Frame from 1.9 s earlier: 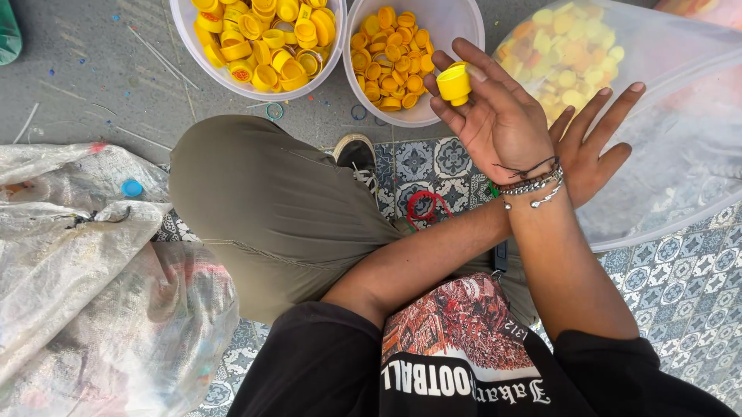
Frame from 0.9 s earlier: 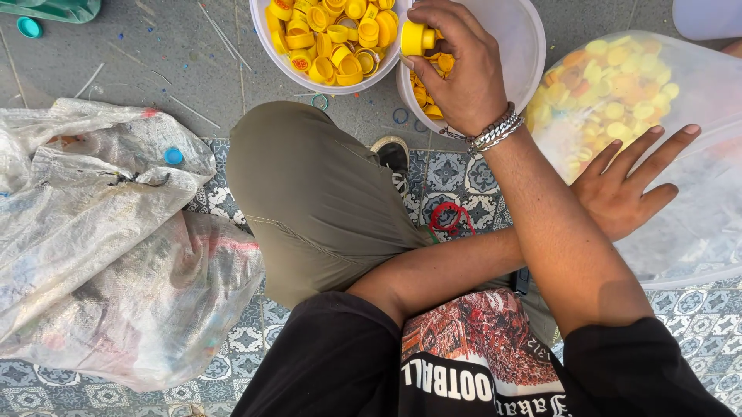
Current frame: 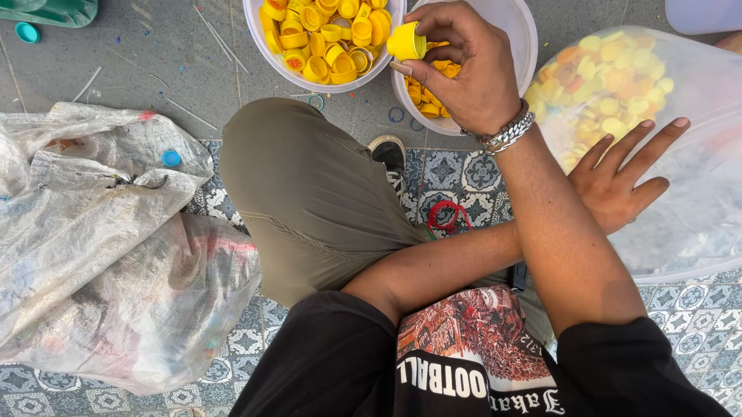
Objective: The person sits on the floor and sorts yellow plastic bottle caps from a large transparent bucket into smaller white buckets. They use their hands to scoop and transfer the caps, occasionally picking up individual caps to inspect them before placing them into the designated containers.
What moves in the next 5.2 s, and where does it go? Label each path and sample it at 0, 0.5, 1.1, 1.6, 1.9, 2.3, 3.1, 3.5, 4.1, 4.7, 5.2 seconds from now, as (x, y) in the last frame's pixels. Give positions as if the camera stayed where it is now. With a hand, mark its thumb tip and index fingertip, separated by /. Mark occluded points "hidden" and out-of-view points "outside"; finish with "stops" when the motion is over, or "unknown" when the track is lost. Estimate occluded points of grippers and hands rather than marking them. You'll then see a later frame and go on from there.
large transparent bucket: (643, 153) (702, 215) (692, 253) (688, 254) (686, 253) (677, 249) (684, 251) stops
tall bright yellow cap: (406, 43) (679, 220) (639, 229) (639, 233) (636, 232) (625, 230) (627, 231) (627, 227) (620, 230) stops
left hand: (659, 184)/(645, 184) (634, 222)/(669, 182) (623, 225)/(670, 211) (629, 219)/(650, 209) (626, 218)/(643, 209) (619, 218)/(630, 206) (625, 224)/(632, 210) (613, 216)/(624, 204) (617, 213)/(617, 205) stops
right hand: (407, 66)/(426, 42) (644, 225)/(686, 223) (644, 248)/(655, 233) (639, 251)/(653, 236) (638, 252)/(650, 236) (627, 239)/(647, 222) (636, 237)/(652, 225) (615, 251)/(654, 230) (611, 243)/(646, 226) (604, 236)/(635, 222) (604, 235)/(635, 222)

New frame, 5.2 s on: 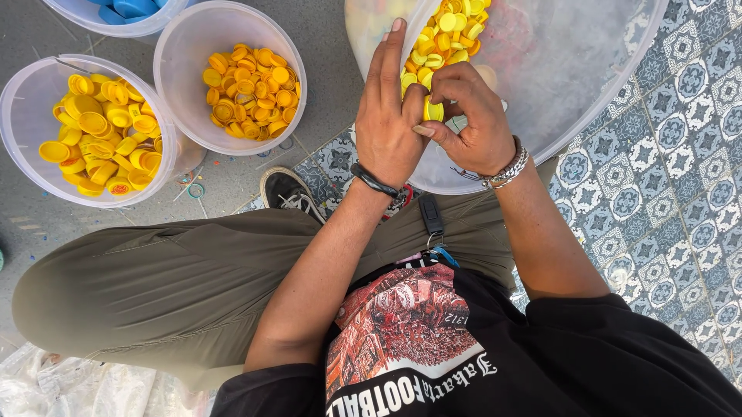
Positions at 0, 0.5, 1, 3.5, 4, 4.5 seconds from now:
large transparent bucket: (504, 64) (514, 60) (438, 42) (504, 72) stops
tall bright yellow cap: (432, 110) (429, 109) (416, 78) hidden hidden hidden
left hand: (424, 92)/(413, 88) (422, 90)/(410, 91) (418, 94)/(394, 62) (333, 129)/(318, 74) (334, 129)/(323, 73) (331, 131)/(317, 76)
right hand: (418, 129)/(435, 91) (416, 128)/(433, 99) (415, 99)/(418, 68) unknown

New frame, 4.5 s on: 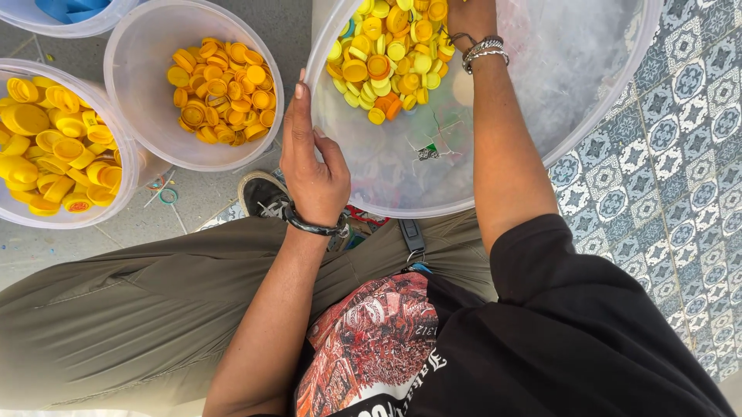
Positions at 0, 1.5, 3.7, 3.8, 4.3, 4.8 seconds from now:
large transparent bucket: (487, 79) (480, 69) (493, 48) (488, 40) (468, 32) (424, 36)
small bunch of golden yellow caps: hidden hidden hidden hidden outside (129, 116)
left hand: (313, 138)/(295, 84) (314, 136)/(300, 78) (315, 119)/(296, 58) (319, 122)/(302, 58) (318, 117)/(296, 58) (339, 109)/(326, 87)
right hand: outside outside outside outside outside (171, 119)/(98, 76)

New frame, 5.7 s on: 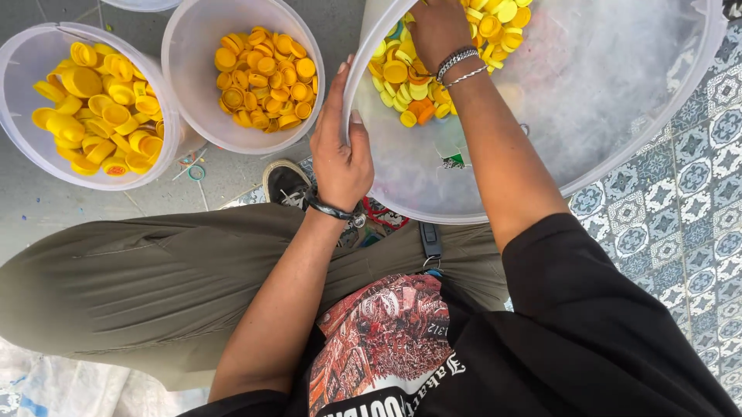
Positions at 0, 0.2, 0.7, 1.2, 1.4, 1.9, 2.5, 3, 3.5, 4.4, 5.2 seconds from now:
large transparent bucket: (527, 83) (530, 87) (523, 90) (520, 89) (519, 91) (520, 98) (520, 106) (508, 102) (517, 92) stops
orange bottle cap: hidden (421, 16) (455, 25) hidden hidden hidden hidden hidden hidden hidden hidden
right hand: (413, 24)/(409, 8) (420, 30)/(427, 10) (441, 36)/(446, 19) (405, 79)/(411, 57) (414, 73)/(406, 52) (464, 55)/(484, 49) (474, 40)/(452, 41) (461, 60)/(463, 23) (421, 49)/(433, 28) (384, 68)/(391, 44) (426, 52)/(417, 55)

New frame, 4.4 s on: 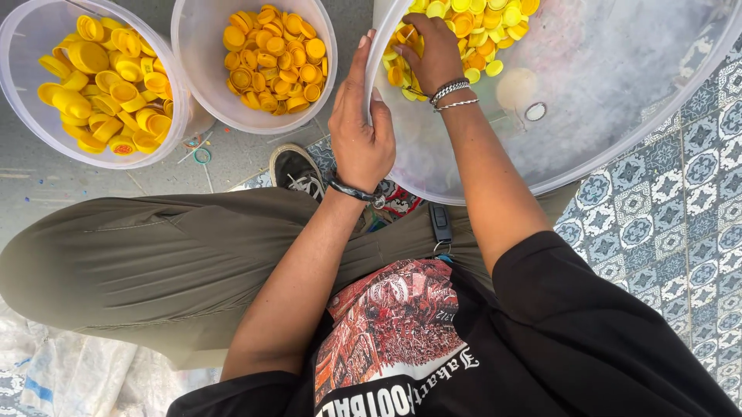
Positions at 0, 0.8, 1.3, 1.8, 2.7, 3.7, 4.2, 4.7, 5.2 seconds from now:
large transparent bucket: (545, 70) (544, 74) (549, 68) (550, 65) (561, 61) (558, 60) (507, 39) (549, 63) (548, 65)
handful of golden yellow caps: hidden (441, 48) (435, 58) (435, 60) (438, 65) (489, 15) (234, 72) hidden hidden
left hand: (370, 103)/(360, 45) (368, 102)/(357, 49) (368, 100)/(358, 46) (372, 98)/(357, 48) (424, 102)/(423, 85) (416, 101)/(413, 96) (411, 93)/(399, 52) (381, 106)/(367, 43) (375, 108)/(353, 45)
right hand: (398, 46)/(407, 20) (444, 29)/(434, 33) (415, 54)/(422, 56) (434, 36)/(428, 50) (453, 43)/(435, 36) (511, 13)/outside (268, 61)/(245, 15) (413, 46)/(408, 25) (399, 52)/(395, 30)

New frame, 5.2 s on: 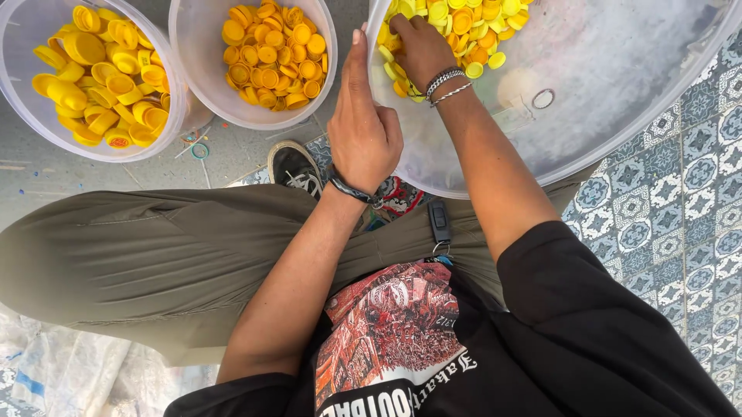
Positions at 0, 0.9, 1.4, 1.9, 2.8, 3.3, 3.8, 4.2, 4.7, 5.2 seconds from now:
large transparent bucket: (545, 64) (545, 62) (550, 64) (551, 59) (510, 41) (541, 64) (544, 81) (551, 83) (553, 77) (560, 77)
handful of golden yellow caps: hidden (451, 33) (439, 70) (385, 65) (163, 42) hidden hidden hidden hidden hidden
left hand: (372, 107)/(348, 45) (371, 106)/(349, 44) (372, 110)/(349, 47) (373, 108)/(349, 45) (383, 112)/(358, 58) (365, 118)/(340, 49) (370, 116)/(346, 56) (371, 118)/(349, 56) (373, 117)/(354, 53) (375, 118)/(356, 52)
right hand: (399, 50)/(395, 29) (463, 13)/(449, 13) (418, 81)/(426, 77) (417, 72)/(412, 61) (301, 39)/(291, 14) (482, 6)/outside unknown

